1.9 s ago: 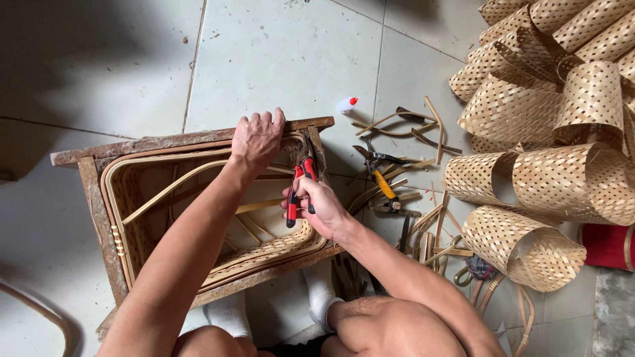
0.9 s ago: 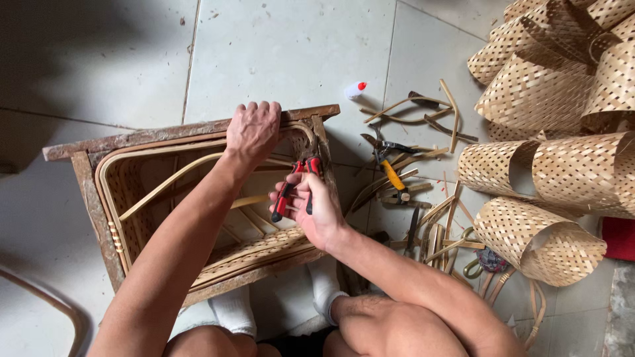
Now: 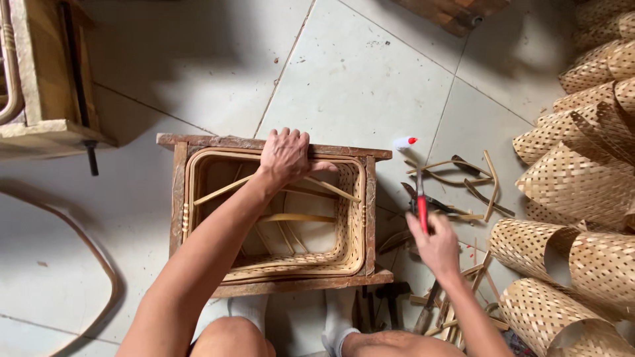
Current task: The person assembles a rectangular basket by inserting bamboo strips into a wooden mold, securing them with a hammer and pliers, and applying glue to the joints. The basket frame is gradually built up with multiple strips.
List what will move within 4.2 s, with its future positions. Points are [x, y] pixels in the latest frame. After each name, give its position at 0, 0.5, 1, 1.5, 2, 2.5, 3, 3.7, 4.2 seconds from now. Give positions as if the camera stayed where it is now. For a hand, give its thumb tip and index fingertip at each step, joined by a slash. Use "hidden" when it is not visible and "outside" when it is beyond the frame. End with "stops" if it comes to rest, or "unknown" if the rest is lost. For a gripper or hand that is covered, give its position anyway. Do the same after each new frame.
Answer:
wooden mold with woven basket: [275, 215] [259, 218] [274, 220] [264, 212] [257, 206] [263, 206] [257, 203] [257, 198] [262, 201]
red-handled pliers: [421, 203] [402, 243] stops
dark hammer: [393, 302] [393, 302] [376, 316] [405, 305] [407, 308] [406, 306] [425, 311] [369, 275] [336, 268]
left hand: [332, 172]/[296, 149] [318, 174]/[283, 148] [304, 171]/[268, 144] [307, 169]/[292, 118] [278, 283]/[276, 255] [303, 269]/[302, 251] [302, 262]/[301, 255] [297, 260]/[296, 256] [289, 279]/[297, 245]
right hand: [408, 221]/[415, 235] [390, 284]/[402, 280] [358, 297]/[363, 281] [369, 341]/[374, 319] [376, 348]/[380, 330] [377, 351]/[379, 335] [383, 351]/[385, 338] [377, 289]/[379, 274] [368, 281]/[365, 263]

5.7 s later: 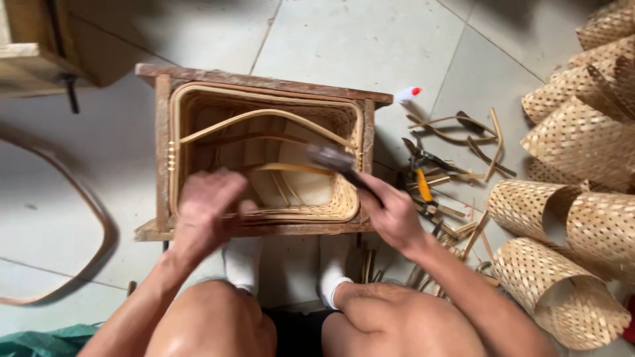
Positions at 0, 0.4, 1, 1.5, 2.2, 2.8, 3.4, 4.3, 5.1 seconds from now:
wooden mold with woven basket: [265, 157] [270, 153] [268, 154] [271, 157] [267, 166] [271, 153] [273, 154] [283, 146] [268, 148]
dark hammer: [342, 167] [395, 230] [364, 224] [375, 243] [385, 257] stops
long bamboo strip: [451, 118] [451, 118] [451, 118] [451, 118] [453, 138] [339, 111] [277, 148] [280, 157] [278, 138]
long bamboo strip: [453, 141] [453, 141] [453, 141] [453, 141] [453, 141] [453, 141] [453, 141] [453, 141] [466, 148]
left hand: [251, 201]/[240, 175] [280, 231]/[284, 204] [283, 229]/[283, 216] [264, 213]/[261, 174] [187, 183]/[162, 165] [192, 161]/[165, 138] [189, 166]/[162, 147] [188, 155]/[188, 137] [183, 170]/[163, 148]
right hand: [359, 193]/[358, 173] [401, 285]/[409, 268] [390, 246]/[393, 230] [378, 260]/[385, 256] [434, 132]/[432, 127] [311, 90]/[298, 63] [208, 123]/[188, 105] [206, 151]/[193, 146] [428, 126]/[431, 124]

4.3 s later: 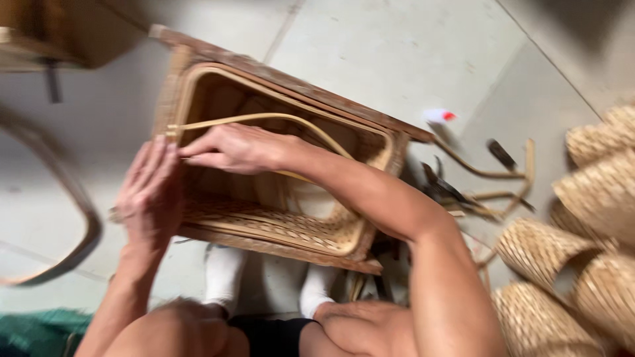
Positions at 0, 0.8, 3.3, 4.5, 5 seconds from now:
wooden mold with woven basket: [281, 164] [266, 158] [291, 172] [269, 164] [278, 165]
long bamboo strip: [278, 171] [293, 147] stops
long bamboo strip: [474, 172] [487, 175] [289, 169] stops
short bamboo strip: hidden hidden [461, 203] [371, 180] [368, 178]
left hand: [172, 169]/[172, 149] [170, 177]/[148, 153] [253, 235]/[252, 198] [299, 246]/[307, 220] [339, 106]/[365, 81]
right hand: [191, 166]/[179, 156] [447, 145]/[450, 142] [451, 202]/[447, 208] [382, 130]/[388, 112] [372, 128]/[375, 113]

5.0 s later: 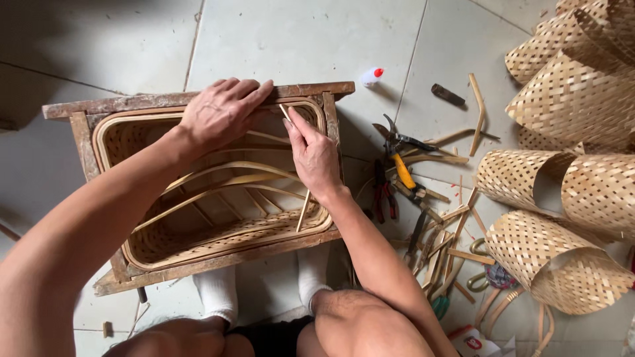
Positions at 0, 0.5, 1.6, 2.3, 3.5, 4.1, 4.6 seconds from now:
wooden mold with woven basket: [216, 186] [198, 179] [215, 189] [216, 177] [211, 179] [216, 167] [217, 168]
short bamboo strip: [481, 110] [481, 110] [491, 106] [284, 173] [278, 176] [285, 169] [285, 169]
dark-bladed knife: [415, 238] [415, 238] [415, 238] [415, 238] [415, 238] [405, 238] [403, 243]
left hand: [254, 113]/[271, 80] [240, 117]/[276, 99] [249, 124]/[209, 99] [233, 265]/[229, 241] [223, 121]/[260, 96] [200, 273]/[201, 231] [209, 274]/[207, 240]
right hand: [290, 127]/[290, 110] [274, 121]/[275, 108] [478, 99]/[483, 105] [276, 134]/[275, 108] [251, 138]/[252, 116] [395, 241]/[402, 236] [415, 260]/[414, 248]

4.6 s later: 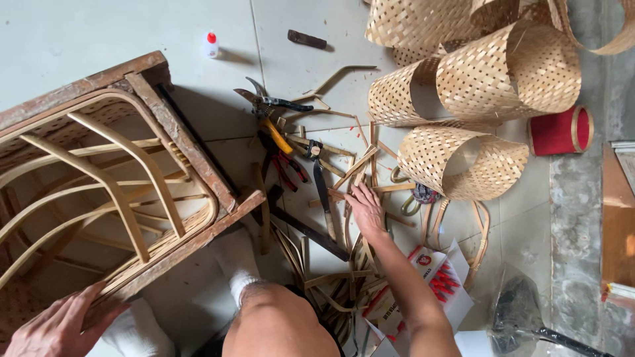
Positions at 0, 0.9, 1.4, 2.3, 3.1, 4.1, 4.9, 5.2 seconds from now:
wooden mold with woven basket: [84, 198] [62, 221] [94, 209] [85, 202] [85, 202] [73, 201] [57, 215] [50, 210]
short bamboo strip: hidden [376, 192] [218, 196] [85, 196] [82, 183] stops
short bamboo strip: hidden hidden hidden hidden [348, 167] [390, 137] [361, 116] [243, 129]
left hand: [116, 309]/[97, 278] [128, 302]/[106, 269] [129, 300]/[108, 271] outside [55, 319]/[23, 294] [94, 318]/[71, 296] [102, 323]/[70, 294] [102, 300]/[74, 272]
right hand: [352, 204]/[347, 193] [357, 212]/[351, 203] [199, 150]/[191, 113] [43, 160]/[30, 136] [338, 161]/[339, 161] [382, 133]/[390, 125] [360, 124]/[362, 118] [226, 119]/[224, 112]

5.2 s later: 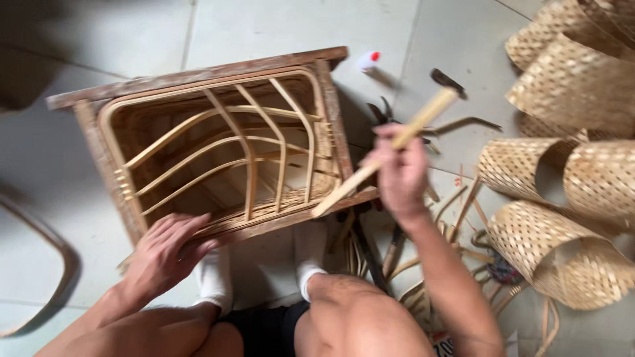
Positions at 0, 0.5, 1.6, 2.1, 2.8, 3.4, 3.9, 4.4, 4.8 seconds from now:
wooden mold with woven basket: [218, 159] [217, 156] [239, 153] [226, 154] [213, 164] [212, 162] [226, 157] [236, 153] [229, 156]
yellow-handled pruning shears: [385, 121] [385, 121] [385, 121] [385, 121] [384, 140] [436, 138] stops
short bamboo strip: [385, 154] [194, 155] [216, 166] [220, 158] [204, 145] stops
short bamboo strip: hidden hidden hidden hidden hidden [383, 142] [354, 148] [179, 161] [186, 161]
left hand: [215, 245]/[207, 213] [216, 221]/[224, 202] [175, 94]/[189, 69] [165, 105]/[190, 76] [179, 276]/[169, 238] [185, 265]/[175, 231] [187, 262]/[175, 231] [188, 255]/[179, 232] [154, 209]/[140, 182]
right hand: [383, 142]/[380, 136] [196, 108]/[197, 70] [192, 112]/[195, 90] [186, 106]/[185, 89] [374, 148]/[398, 117] [381, 152]/[377, 139] [357, 108]/[352, 95] [161, 124]/[154, 96] [159, 131]/[155, 98]

